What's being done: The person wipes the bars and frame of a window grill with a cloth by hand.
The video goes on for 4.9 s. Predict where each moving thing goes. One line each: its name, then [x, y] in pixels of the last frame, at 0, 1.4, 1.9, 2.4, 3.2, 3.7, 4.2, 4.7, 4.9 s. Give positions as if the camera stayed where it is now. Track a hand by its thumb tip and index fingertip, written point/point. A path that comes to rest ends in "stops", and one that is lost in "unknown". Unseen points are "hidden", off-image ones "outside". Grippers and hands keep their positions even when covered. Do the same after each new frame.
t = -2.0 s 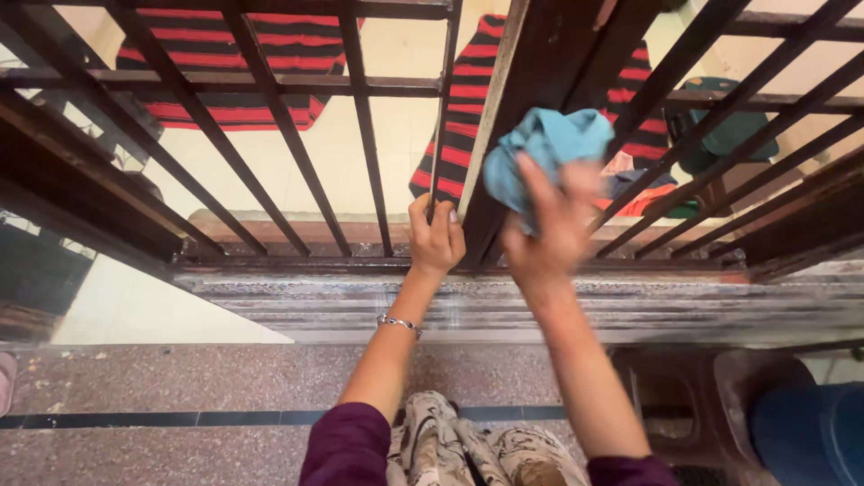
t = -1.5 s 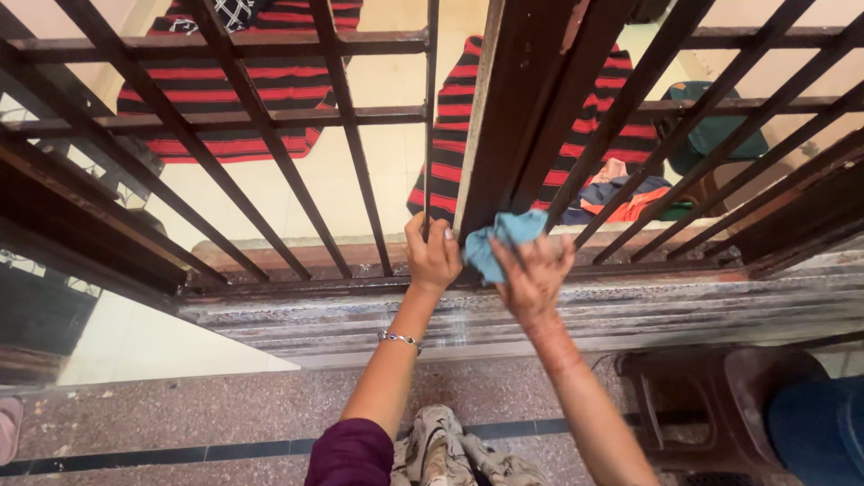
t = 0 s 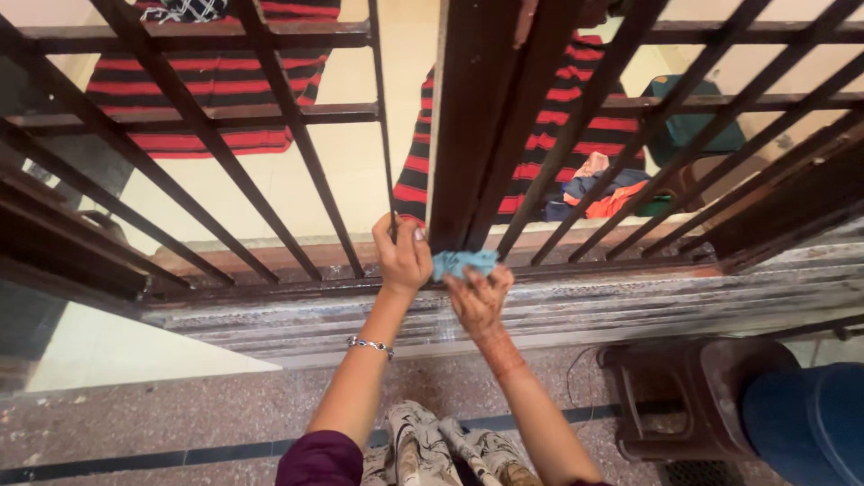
light blue cloth: [463, 263] [478, 263] [482, 253] [480, 254] [475, 260] [479, 264] [477, 264] [547, 332] [588, 339]
right hand: [448, 285]/[443, 276] [480, 283]/[484, 269] [468, 290]/[479, 260] [477, 288]/[479, 267] [478, 289]/[482, 274] [463, 306]/[480, 277] [468, 297]/[484, 268] [556, 336]/[563, 327] [602, 341]/[613, 330]

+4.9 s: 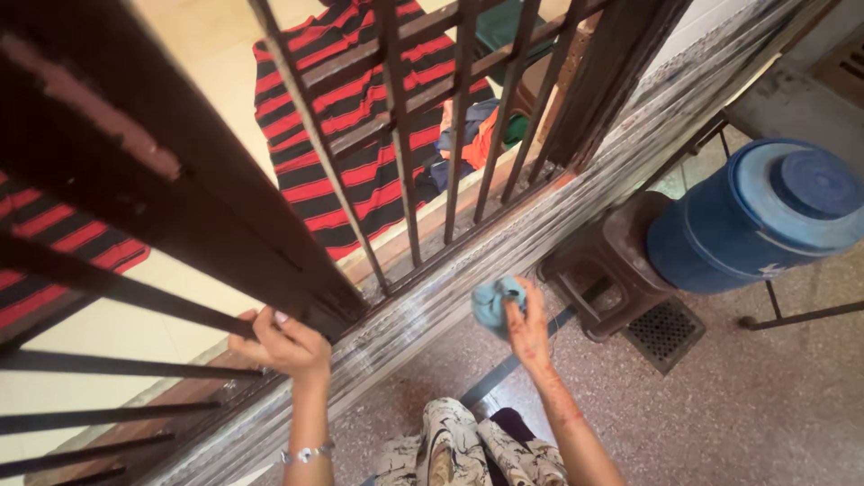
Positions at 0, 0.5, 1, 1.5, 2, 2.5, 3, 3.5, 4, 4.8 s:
light blue cloth: [495, 304] [586, 186] [541, 134] [567, 102] [571, 92] [523, 184] [622, 95] [559, 126] [551, 185] [616, 63]
left hand: [281, 317]/[270, 307] [460, 232]/[415, 212] [440, 191]/[402, 175] [441, 185]/[404, 173] [437, 188]/[403, 176] [441, 182]/[408, 172] [445, 181]/[408, 169] [446, 183]/[406, 174] [447, 179]/[413, 176] [442, 187]/[403, 188]
right hand: [507, 300]/[512, 283] [597, 192]/[603, 172] [554, 139]/[553, 109] [588, 115]/[572, 80] [583, 93]/[558, 76] [529, 184]/[518, 176] [618, 104]/[658, 70] [566, 121]/[565, 108] [569, 183]/[567, 154] [585, 98]/[624, 69]

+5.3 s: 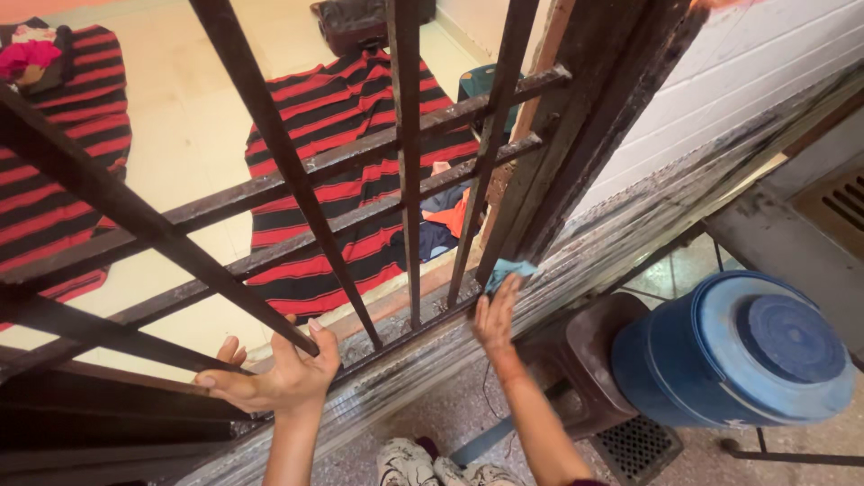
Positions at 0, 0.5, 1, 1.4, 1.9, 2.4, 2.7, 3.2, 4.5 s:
light blue cloth: [508, 273] [501, 287] [473, 261] [485, 305] [428, 330] [453, 303] [378, 352] [475, 296] [428, 330]
right hand: [482, 296]/[512, 276] [502, 319]/[497, 292] [491, 302]/[477, 270] [494, 328]/[496, 304] [394, 371]/[396, 358] [423, 327]/[444, 316] [360, 388]/[357, 365] [478, 317]/[488, 286] [428, 339]/[437, 315]

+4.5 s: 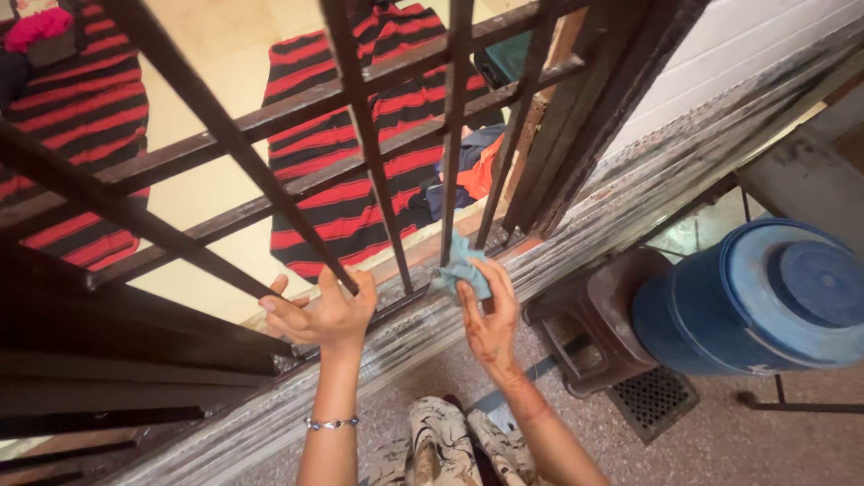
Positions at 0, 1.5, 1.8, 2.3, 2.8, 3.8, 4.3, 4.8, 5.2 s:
light blue cloth: [462, 269] [454, 284] [422, 287] [387, 298] [328, 316] [352, 273] [360, 322] [257, 296] [301, 322]
left hand: [344, 261]/[322, 260] [221, 353]/[208, 336] [235, 342]/[219, 332] [231, 343]/[215, 333] [224, 343]/[214, 336] [225, 346]/[212, 335] [221, 413]/[217, 410] outside outside
right hand: [462, 278]/[470, 255] [454, 295]/[474, 283] [395, 303]/[414, 292] [364, 321]/[372, 293] [314, 368]/[302, 356] [358, 276]/[356, 256] [352, 328]/[362, 311] [258, 294]/[266, 273] [303, 331]/[313, 307]

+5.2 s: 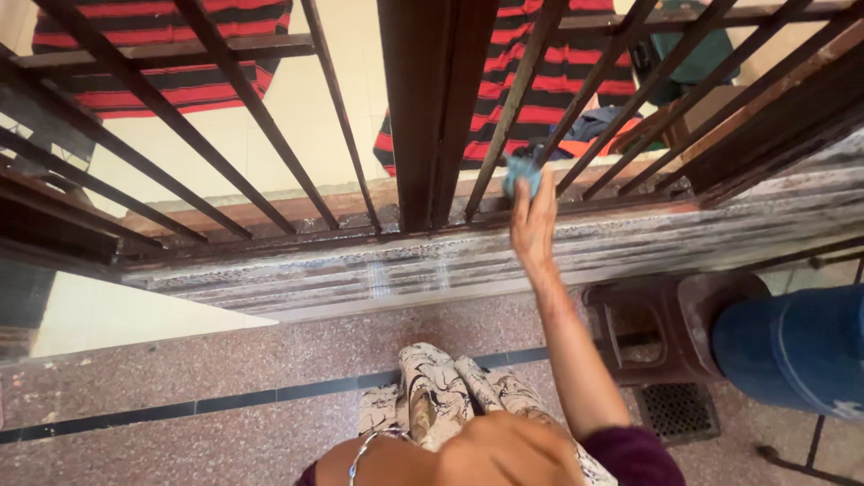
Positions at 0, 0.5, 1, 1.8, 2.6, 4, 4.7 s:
light blue cloth: [521, 175] [528, 69] [477, 191] [462, 202] [460, 263] [458, 158] [424, 175]
left hand: outside [440, 113]/[432, 70] [435, 132]/[433, 95] [435, 134]/[437, 98] [447, 235]/[441, 208] [434, 198]/[436, 182] [414, 211]/[419, 190]
right hand: [523, 183]/[535, 167] [522, 78]/[556, 45] [474, 189]/[493, 172] [457, 242]/[453, 211] [469, 235]/[472, 230] [456, 185]/[435, 167] [457, 187]/[447, 177]

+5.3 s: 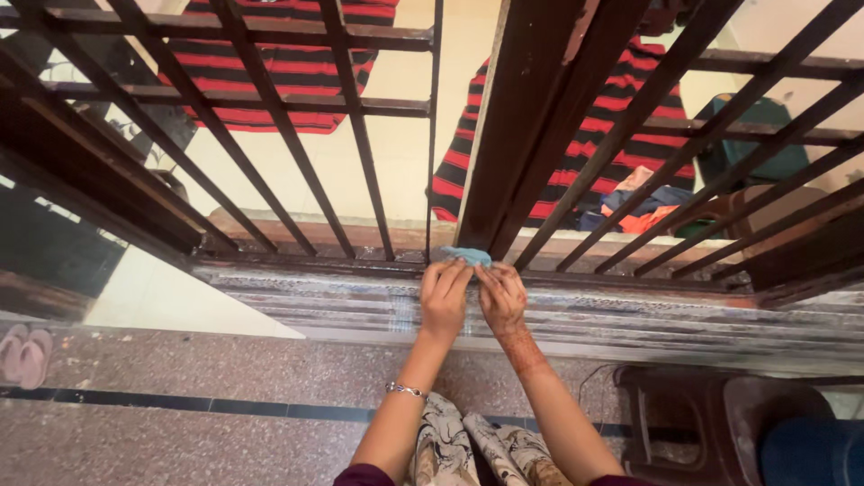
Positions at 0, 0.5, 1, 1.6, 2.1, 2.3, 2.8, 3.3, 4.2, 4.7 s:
light blue cloth: [467, 257] [444, 294] [431, 165] [422, 154] [430, 162] [437, 156] [431, 219] [411, 280] [444, 240] [445, 277]
left hand: [467, 279]/[468, 265] [429, 300]/[435, 290] [440, 170]/[405, 143] [445, 172]/[392, 146] [440, 187]/[416, 140] [454, 165]/[432, 141] [443, 233]/[426, 218] [425, 310]/[418, 285] [441, 280]/[437, 257] [439, 295]/[448, 290]
right hand: [485, 277]/[477, 264] [449, 327]/[467, 282] [499, 168]/[521, 137] [487, 177]/[489, 156] [494, 181]/[500, 159] [495, 181]/[500, 158] [504, 189]/[512, 170] [490, 179]/[489, 155] [482, 183]/[478, 160] [484, 184]/[482, 158]

